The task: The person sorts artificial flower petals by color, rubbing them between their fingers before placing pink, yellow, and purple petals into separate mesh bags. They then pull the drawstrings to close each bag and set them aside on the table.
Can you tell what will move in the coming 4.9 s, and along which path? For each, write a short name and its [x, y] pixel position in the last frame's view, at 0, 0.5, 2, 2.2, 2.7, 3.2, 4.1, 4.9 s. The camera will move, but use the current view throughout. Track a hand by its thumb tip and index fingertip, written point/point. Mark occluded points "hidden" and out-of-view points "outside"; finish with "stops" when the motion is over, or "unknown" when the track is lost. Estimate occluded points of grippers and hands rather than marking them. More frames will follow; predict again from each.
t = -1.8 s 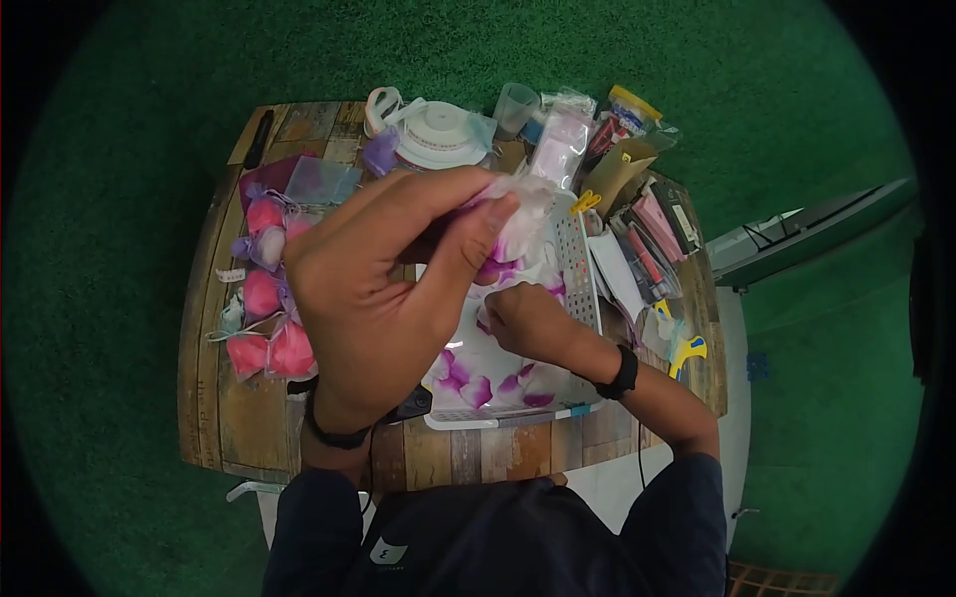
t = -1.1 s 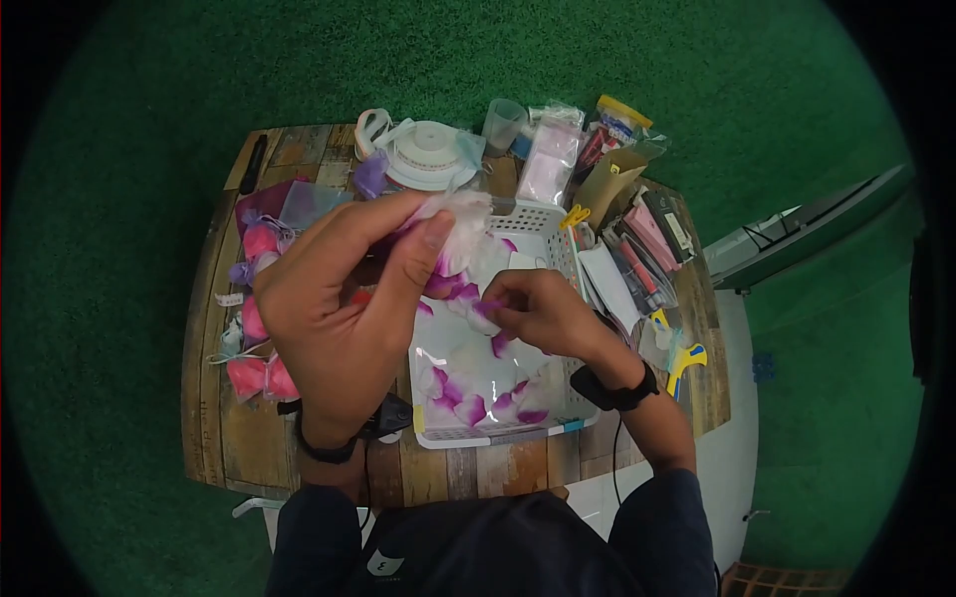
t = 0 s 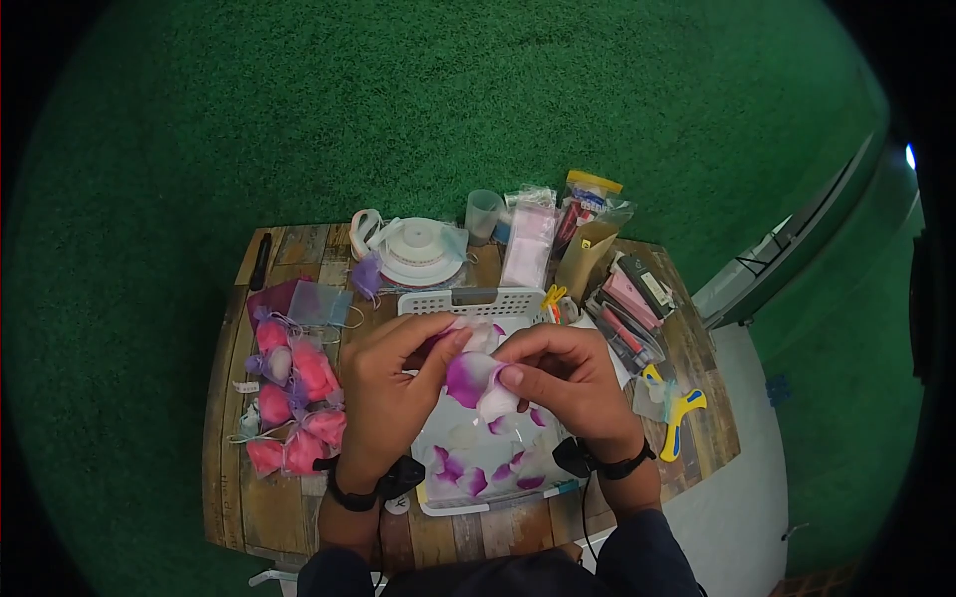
bunch of purple and white artificial petals: [478, 367] [485, 356] [483, 349] [483, 348] [487, 355] [485, 352] [483, 352] [493, 352]
left hand: [455, 337]/[452, 317] [471, 342]/[471, 322] [453, 343]/[459, 322] [455, 340]/[459, 317] [473, 353]/[475, 328] [481, 360]/[471, 333] [460, 349]/[456, 330] [469, 359]/[467, 335]
right hand: [507, 373]/[497, 361] [502, 351]/[496, 337] [518, 343]/[518, 321] [512, 353]/[512, 330] [515, 345]/[516, 331] [509, 353]/[508, 341] [520, 372]/[521, 358] [519, 394]/[522, 379]

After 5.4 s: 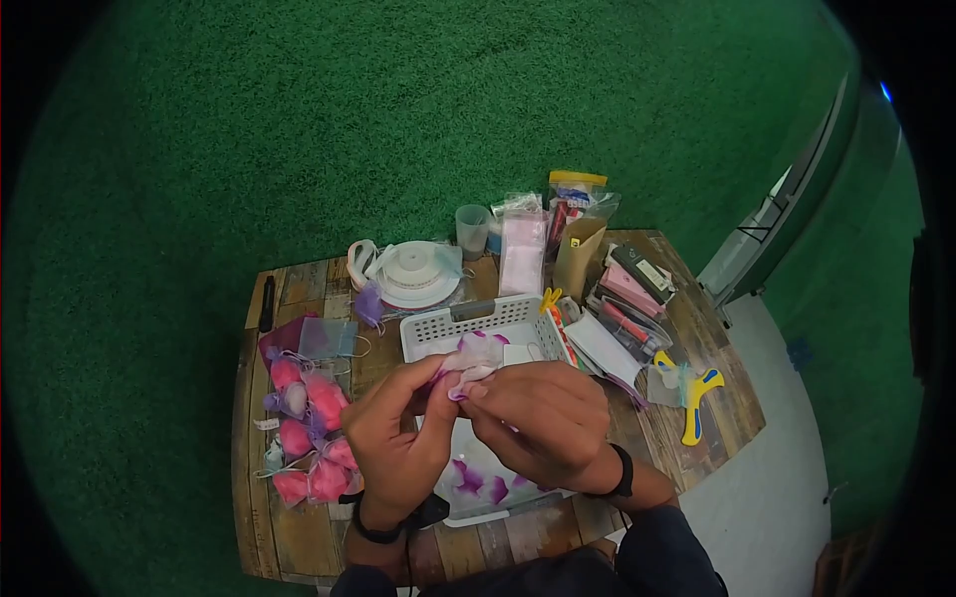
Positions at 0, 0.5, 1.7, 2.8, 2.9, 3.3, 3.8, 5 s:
bunch of purple and white artificial petals: [471, 367] [479, 373] [509, 385] [546, 392] [547, 388] [529, 400] [526, 403] [552, 379]
left hand: [452, 381]/[447, 356] [453, 382]/[446, 358] [481, 394]/[474, 368] [524, 362]/[559, 372] [518, 354]/[567, 363] [514, 358]/[549, 377] [507, 358]/[549, 383] [541, 383]/[540, 359]
right hand: [479, 404]/[482, 392] [497, 408]/[491, 394] [529, 405]/[548, 367] [566, 387]/[563, 363] [567, 389]/[563, 366] [548, 398]/[543, 375] [539, 403]/[537, 377] [561, 384]/[561, 369]

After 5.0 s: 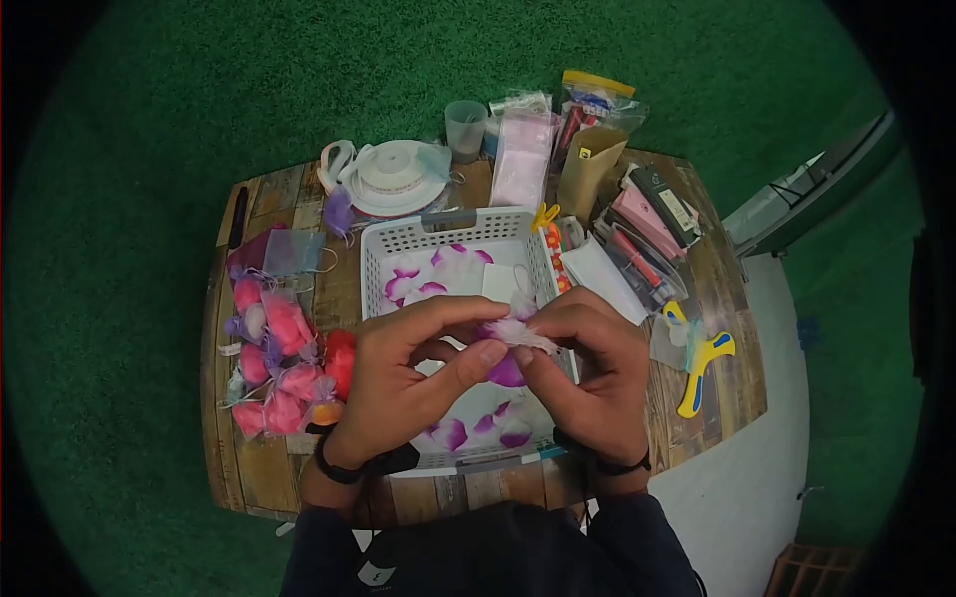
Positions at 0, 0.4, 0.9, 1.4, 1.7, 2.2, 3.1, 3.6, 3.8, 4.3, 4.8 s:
bunch of purple and white artificial petals: [512, 345] [520, 354] [522, 355] [513, 359] [506, 346] [501, 355] [504, 376] [499, 385] [505, 381] [509, 358] [501, 364]
left hand: [494, 348]/[499, 312] [494, 349]/[506, 315] [491, 360]/[503, 317] [484, 361]/[506, 325] [480, 343]/[494, 307] [474, 369]/[487, 351] [467, 374]/[494, 350] [470, 386]/[496, 359] [483, 380]/[505, 350] [484, 411]/[495, 362] [485, 402]/[498, 371]
right hand: [524, 352]/[527, 331] [519, 344]/[522, 329] [524, 345]/[521, 334] [524, 363]/[519, 340] [530, 358]/[528, 342] [522, 364]/[520, 353] [527, 378]/[522, 345] [530, 408]/[506, 400] [536, 394]/[517, 389] [542, 388]/[528, 362] [518, 405]/[518, 382]

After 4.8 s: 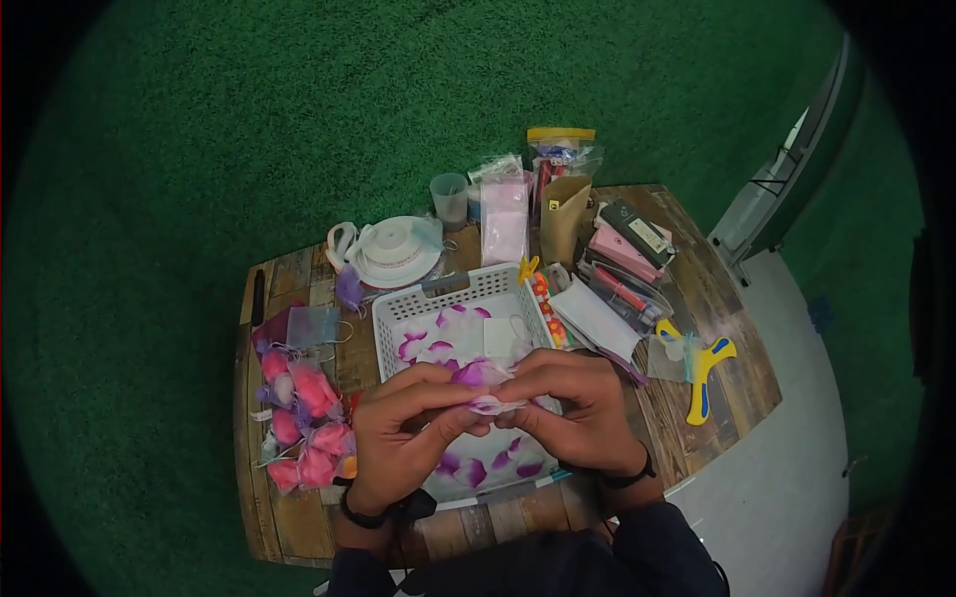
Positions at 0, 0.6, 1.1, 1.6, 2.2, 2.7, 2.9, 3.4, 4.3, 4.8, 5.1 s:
bunch of purple and white artificial petals: [484, 387] [478, 390] [476, 407] [479, 396] [476, 399] [481, 401] [478, 396] [483, 389] [476, 396] [477, 373] [475, 379]
left hand: [476, 418]/[481, 391] [466, 411]/[468, 395] [460, 422]/[461, 410] [465, 422]/[464, 402] [472, 394]/[471, 365] [478, 401]/[464, 396] [482, 409]/[460, 409] [485, 404]/[457, 415] [489, 423]/[475, 335] [467, 388]/[455, 332] [459, 386]/[458, 349]
right hand: [503, 418]/[498, 398] [498, 416]/[502, 404] [489, 426]/[484, 408] [494, 410]/[488, 412] [491, 399]/[484, 391] [497, 391]/[495, 385] [488, 395]/[498, 397] [495, 379]/[499, 387] [493, 383]/[496, 384] [507, 374]/[515, 368] [500, 381]/[509, 370]

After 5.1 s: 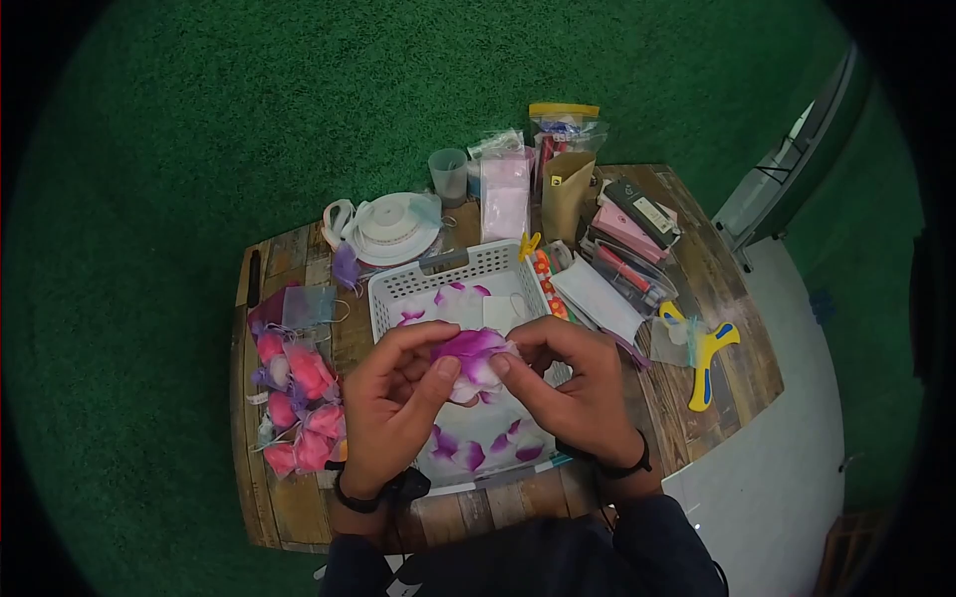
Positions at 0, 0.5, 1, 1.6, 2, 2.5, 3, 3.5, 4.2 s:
bunch of purple and white artificial petals: [472, 361] [485, 361] [491, 356] [490, 354] [487, 361] [488, 378] [488, 357] [484, 362] [470, 364]
left hand: [455, 368]/[454, 329] [462, 376]/[460, 342] [477, 381]/[460, 324] [476, 381]/[464, 331] [457, 376]/[456, 341] [471, 373]/[475, 354] [454, 359]/[468, 321] [481, 378]/[474, 331] [473, 368]/[473, 326]
right hand: [499, 364]/[508, 352] [498, 363]/[505, 345] [506, 362]/[516, 330] [496, 364]/[509, 311] [497, 373]/[502, 344] [496, 384]/[501, 362] [510, 373]/[508, 346] [502, 380]/[498, 348] [494, 384]/[489, 351]

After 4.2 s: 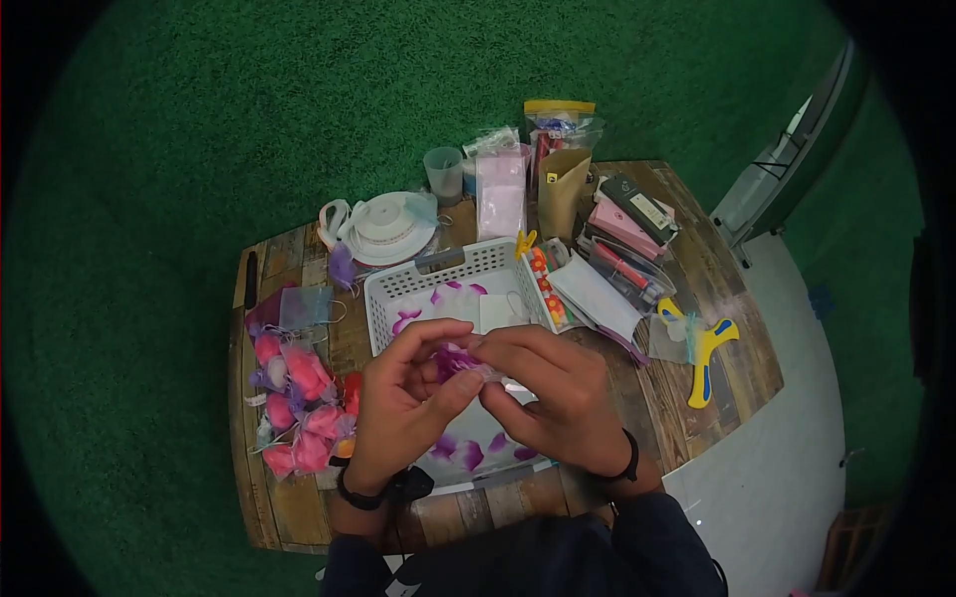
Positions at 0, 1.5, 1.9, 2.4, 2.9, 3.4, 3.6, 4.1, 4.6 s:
bunch of purple and white artificial petals: [465, 364] [466, 371] [468, 376] [466, 381] [466, 391] [461, 381] [479, 366] [509, 370] [484, 374]
left hand: [467, 368]/[467, 326] [451, 334]/[486, 335] [449, 329]/[487, 335] [460, 337]/[488, 341] [470, 341]/[494, 345] [445, 330]/[488, 346] [463, 371]/[483, 321] [473, 402]/[480, 358] [473, 395]/[473, 343]
right hand: [489, 384]/[483, 351] [485, 391]/[479, 353] [489, 391]/[483, 352] [497, 375]/[490, 360] [490, 382]/[480, 363] [483, 393]/[473, 364] [504, 376]/[498, 353] [525, 375]/[533, 347] [499, 384]/[504, 362]

